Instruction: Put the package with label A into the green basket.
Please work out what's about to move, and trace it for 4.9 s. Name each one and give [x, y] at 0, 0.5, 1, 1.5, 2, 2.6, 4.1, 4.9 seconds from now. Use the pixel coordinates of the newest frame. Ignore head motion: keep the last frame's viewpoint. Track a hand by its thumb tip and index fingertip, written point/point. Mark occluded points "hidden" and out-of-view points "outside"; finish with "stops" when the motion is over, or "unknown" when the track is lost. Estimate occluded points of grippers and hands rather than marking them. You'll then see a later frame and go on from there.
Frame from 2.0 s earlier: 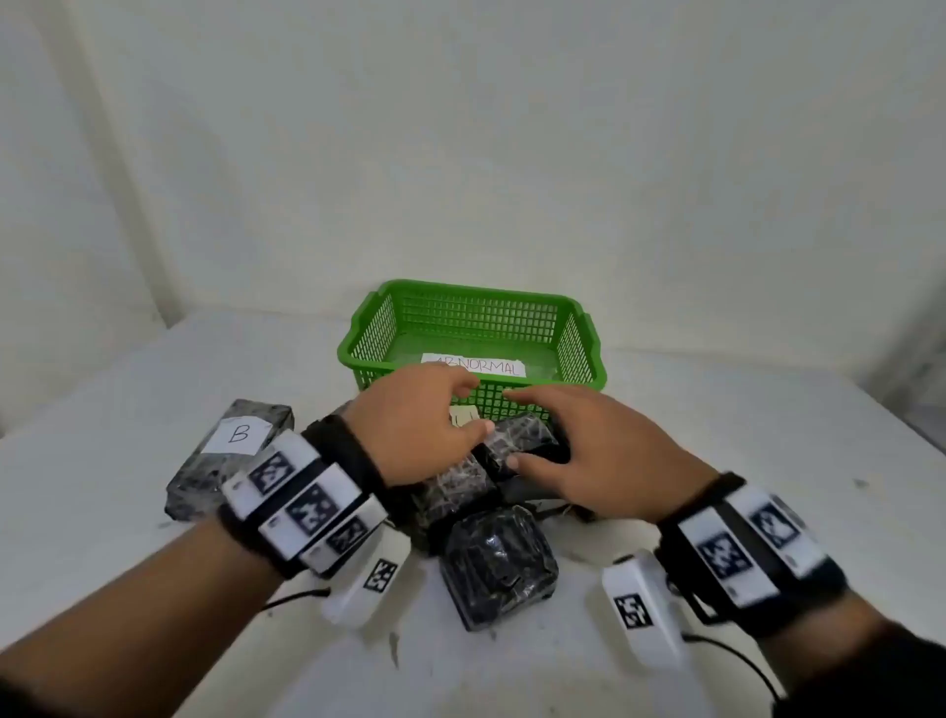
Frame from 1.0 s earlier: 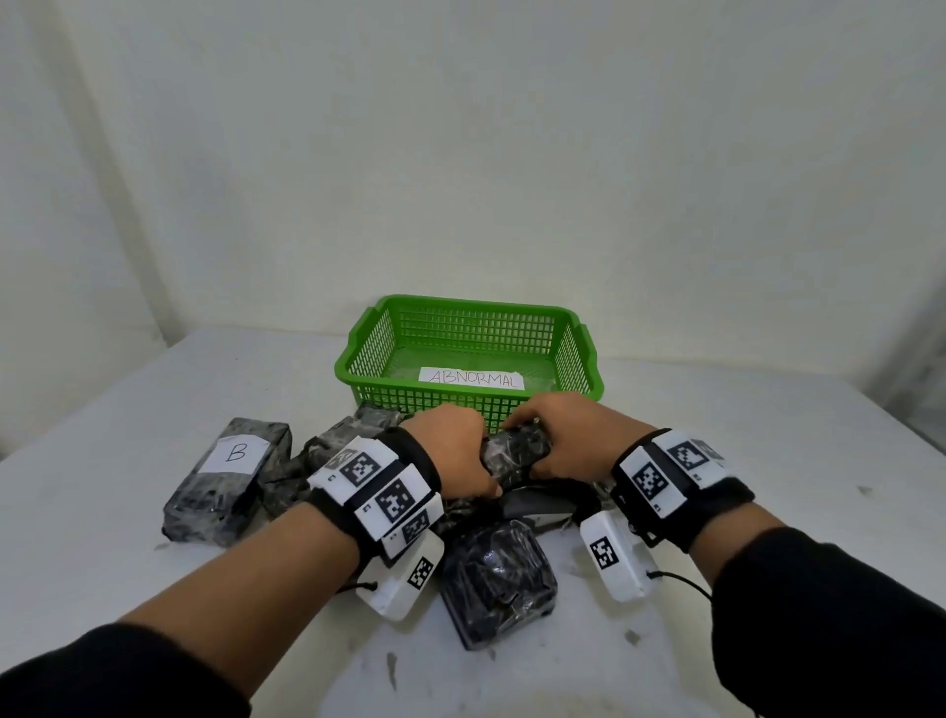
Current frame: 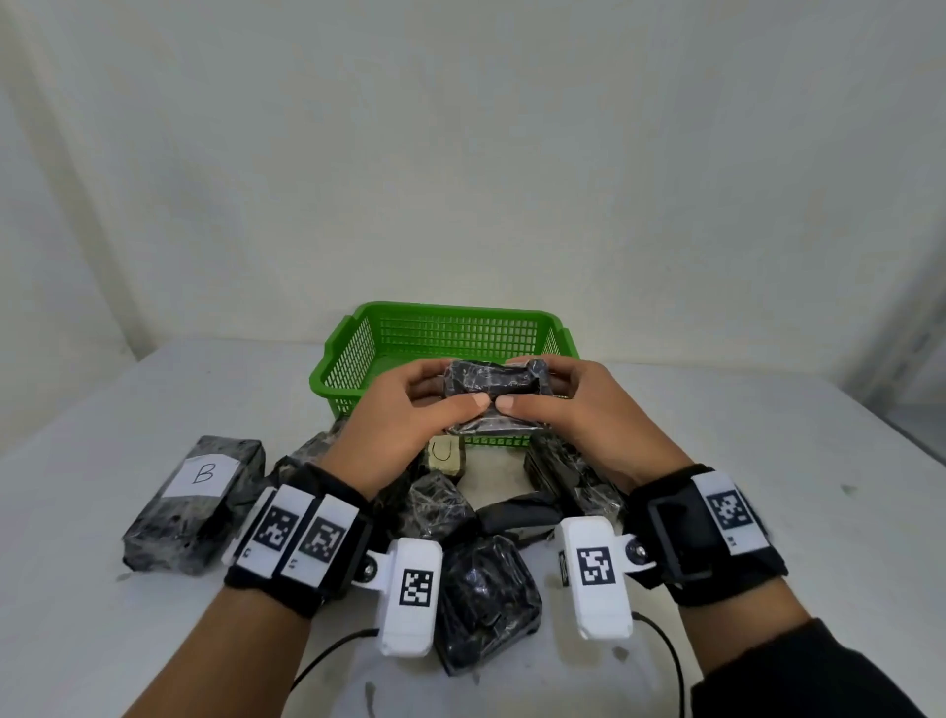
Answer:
left hand: [487, 401]/[463, 368] [488, 404]/[477, 384] [494, 415]/[487, 384] [474, 409]/[469, 380] [473, 448]/[461, 365] [487, 402]/[476, 382] [480, 410]/[468, 361] [493, 398]/[488, 378]
right hand: [502, 405]/[504, 375] [496, 403]/[504, 372] [496, 397]/[501, 361] [493, 406]/[502, 364] [502, 390]/[491, 400] [492, 385]/[499, 378] [498, 378]/[504, 360] [504, 382]/[510, 369]

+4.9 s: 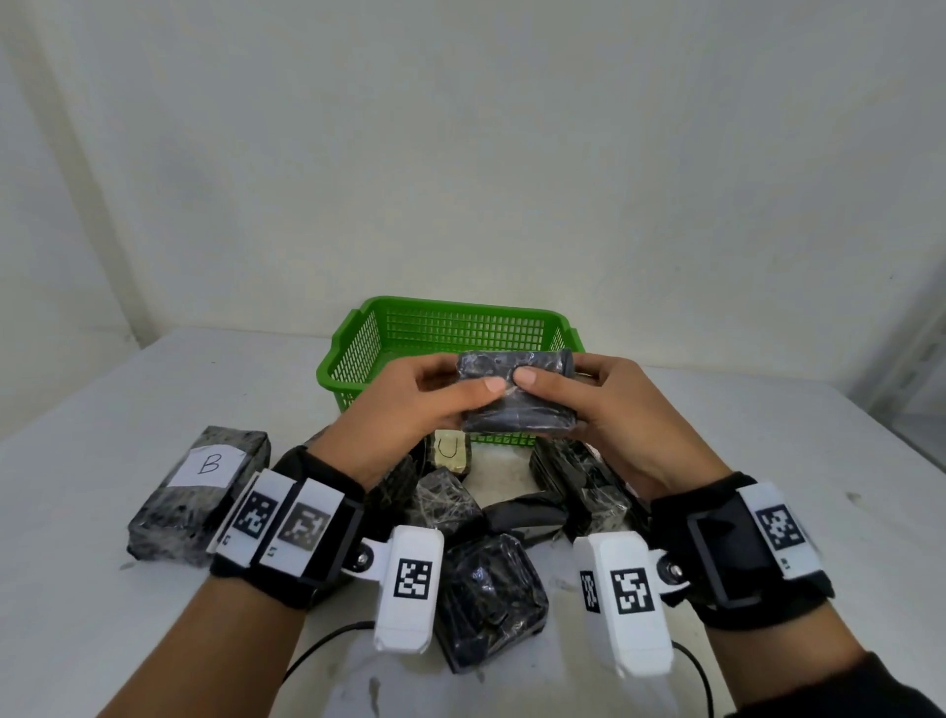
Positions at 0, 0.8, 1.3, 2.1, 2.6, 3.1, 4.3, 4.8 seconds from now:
small black wrapped package labeled A: [516, 389] [510, 381] [523, 381] [523, 395] [519, 389] [524, 393] [525, 392] [528, 374]
left hand: [506, 395]/[499, 375] [498, 389]/[486, 366] [503, 391]/[494, 360] [516, 398]/[506, 376] [512, 393]/[504, 378] [513, 383]/[498, 382] [522, 393]/[519, 378] [513, 376]/[526, 373]
right hand: [518, 380]/[521, 367] [512, 391]/[520, 361] [532, 379]/[535, 345] [529, 389]/[526, 372] [527, 406]/[528, 372] [536, 388]/[531, 368] [547, 387]/[517, 381] [528, 391]/[524, 368]

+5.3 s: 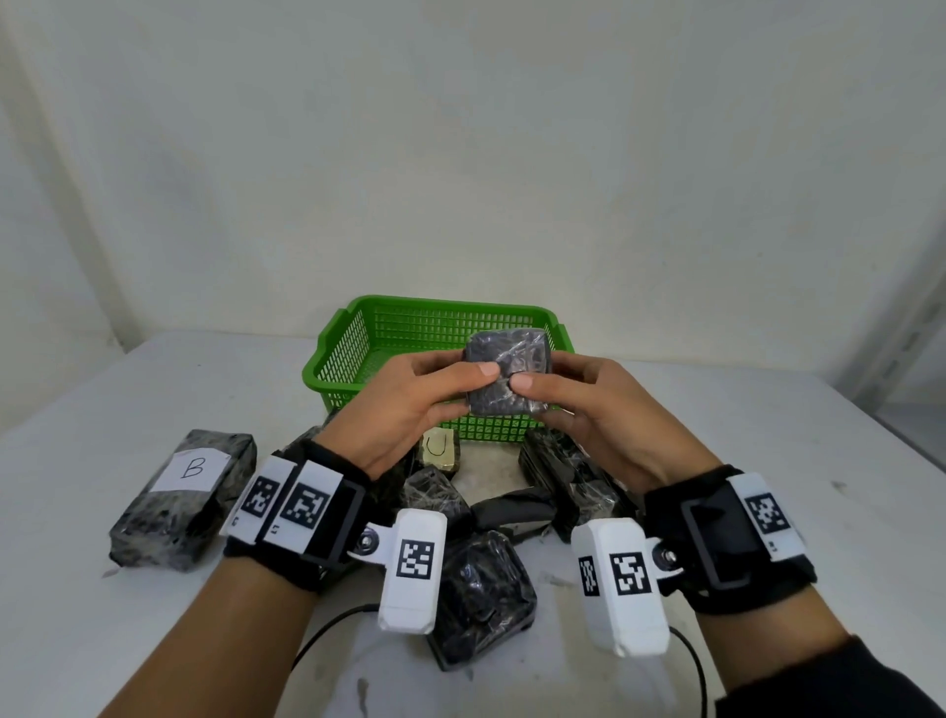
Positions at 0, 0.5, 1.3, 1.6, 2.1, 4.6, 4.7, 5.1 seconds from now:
small black wrapped package labeled A: [508, 372] [512, 392] [514, 382] [523, 391] [517, 377] [417, 312] [412, 316] [394, 336]
left hand: [490, 374]/[502, 363] [511, 428]/[492, 349] [518, 383]/[508, 355] [518, 385]/[516, 369] [509, 370]/[514, 367] unknown
right hand: [523, 384]/[507, 361] [527, 372]/[509, 385] [532, 376]/[509, 380] [531, 369]/[506, 377] [524, 370]/[509, 367] [412, 295]/[428, 313] [408, 302]/[424, 318] [401, 327]/[415, 334]

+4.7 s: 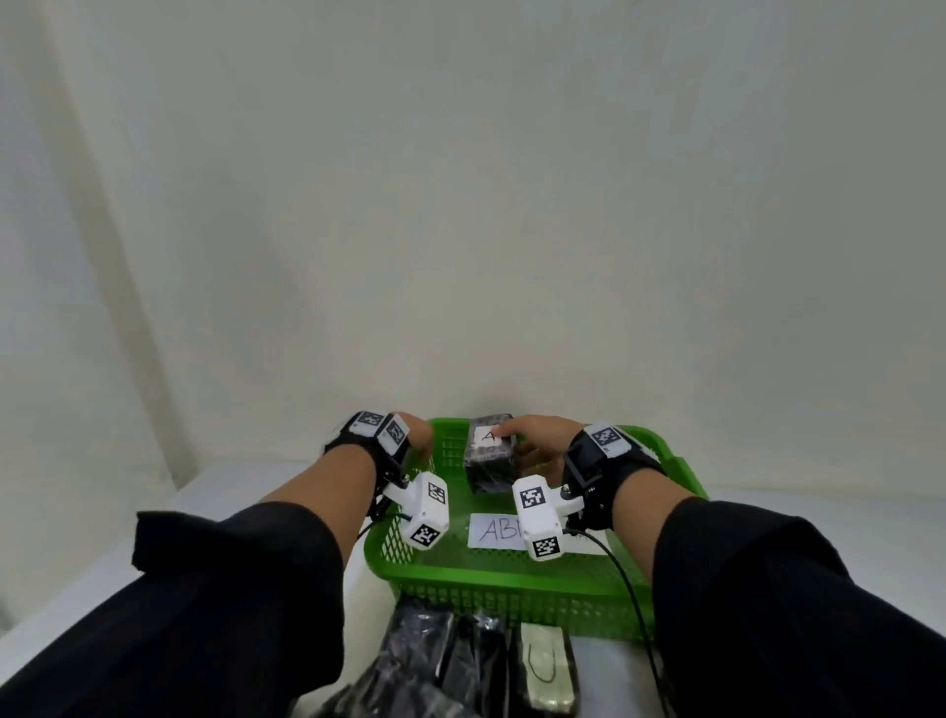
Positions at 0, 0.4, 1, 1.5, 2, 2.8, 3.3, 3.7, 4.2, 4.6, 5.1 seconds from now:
small black wrapped package labeled A: [491, 453] [468, 475] [452, 478] stops
longer black wrapped package labeled A: [393, 696] [393, 696] [393, 696] [393, 696] [393, 696] [393, 696] [406, 705] [421, 682] [556, 577] [624, 568] [642, 582]
left hand: [425, 452]/[414, 451] [421, 457]/[411, 451] [420, 460]/[407, 454] [427, 443]/[417, 438] [454, 398]/[427, 357] [471, 597]/[458, 470] outside/[428, 619] outside/[416, 644] [536, 608]/[524, 548] [588, 576]/[580, 558] [622, 611]/[594, 557]
right hand: [483, 433]/[503, 451] [473, 458]/[491, 469] [451, 461]/[468, 475] [456, 448]/[476, 461] [465, 405]/[500, 366] [494, 584]/[544, 454] outside/[425, 687] outside/[450, 661] [590, 608]/[585, 560] [651, 576]/[628, 543] [678, 601]/[647, 553]

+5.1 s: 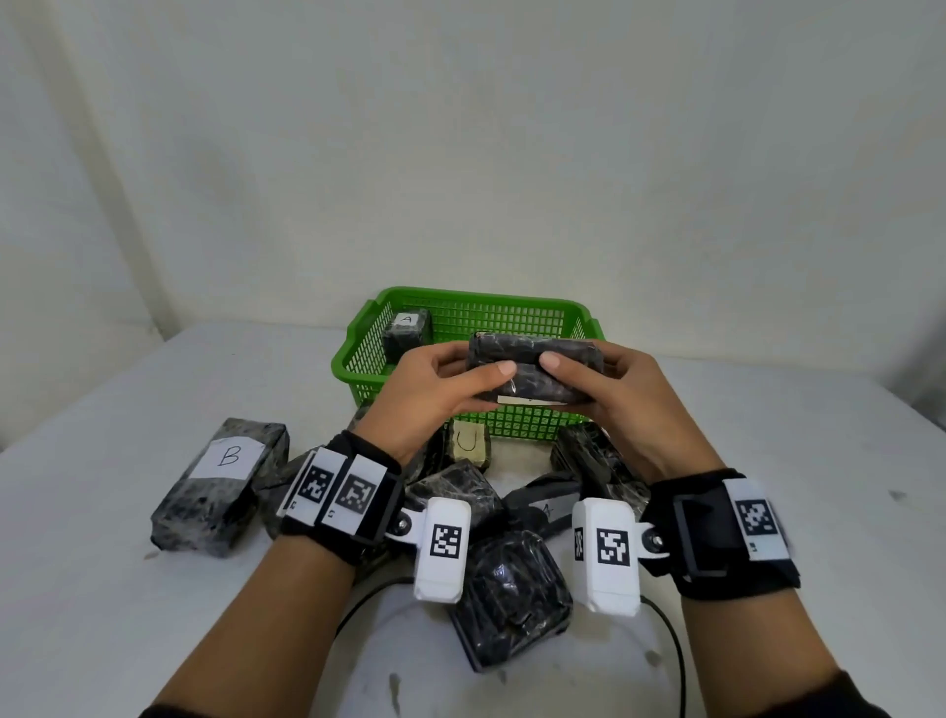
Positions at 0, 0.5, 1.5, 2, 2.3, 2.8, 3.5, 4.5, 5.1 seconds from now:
longer black wrapped package labeled A: [534, 369] [533, 369] [528, 394] [533, 389] [534, 391] [523, 373] [532, 386] [532, 392] [520, 390]
left hand: [509, 368]/[503, 354] [504, 372]/[502, 353] [506, 384]/[499, 355] [509, 387]/[488, 355] [511, 390]/[494, 353] [491, 398]/[488, 345] [512, 389]/[508, 360] [516, 426]/[517, 350] [500, 387]/[503, 357]
right hand: [546, 362]/[540, 350] [547, 374]/[552, 341] [542, 376]/[546, 357] [546, 394]/[553, 359] [548, 383]/[557, 352] [552, 366]/[556, 349] [546, 391]/[554, 355] [556, 385]/[552, 364] [537, 403]/[542, 369]

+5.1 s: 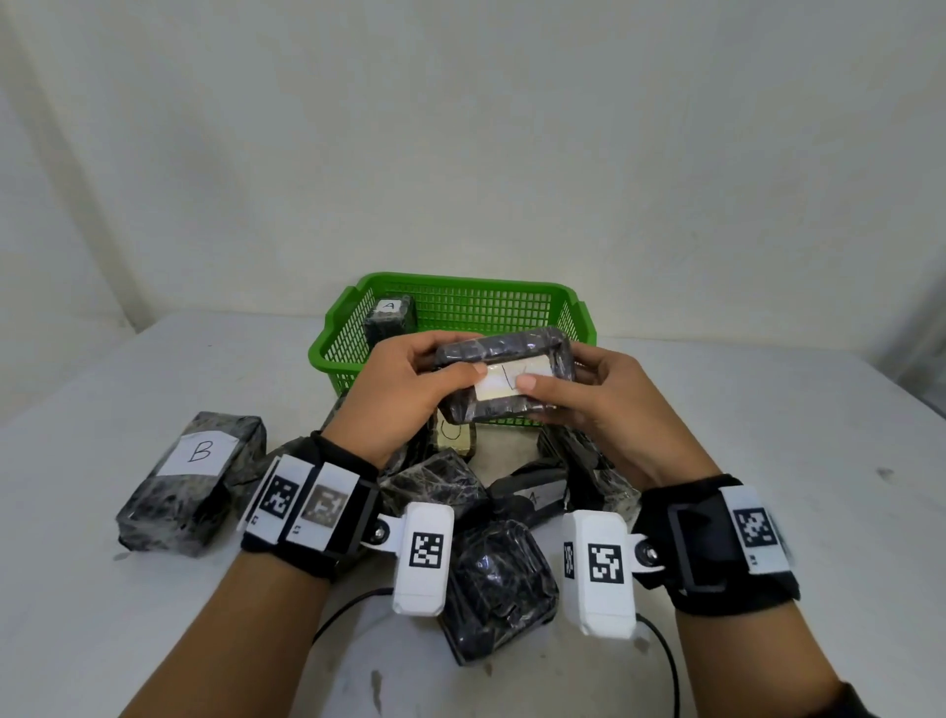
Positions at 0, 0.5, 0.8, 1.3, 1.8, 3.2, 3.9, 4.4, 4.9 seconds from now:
longer black wrapped package labeled A: [506, 376] [516, 371] [525, 365] [514, 359] [495, 353] [507, 378] [503, 364] [500, 367] [509, 365]
left hand: [482, 372]/[485, 341] [485, 385]/[491, 343] [492, 385]/[494, 329] [488, 382]/[476, 332] [486, 358]/[488, 345] [504, 352]/[480, 316] [497, 400]/[496, 330] [498, 367]/[488, 321] [499, 387]/[484, 317]
right hand: [521, 388]/[527, 353] [542, 365]/[543, 337] [540, 358]/[558, 316] [539, 333]/[510, 346] [521, 349]/[496, 354] [517, 374]/[523, 337] [512, 354]/[500, 357] [522, 381]/[516, 320] [513, 393]/[525, 316]

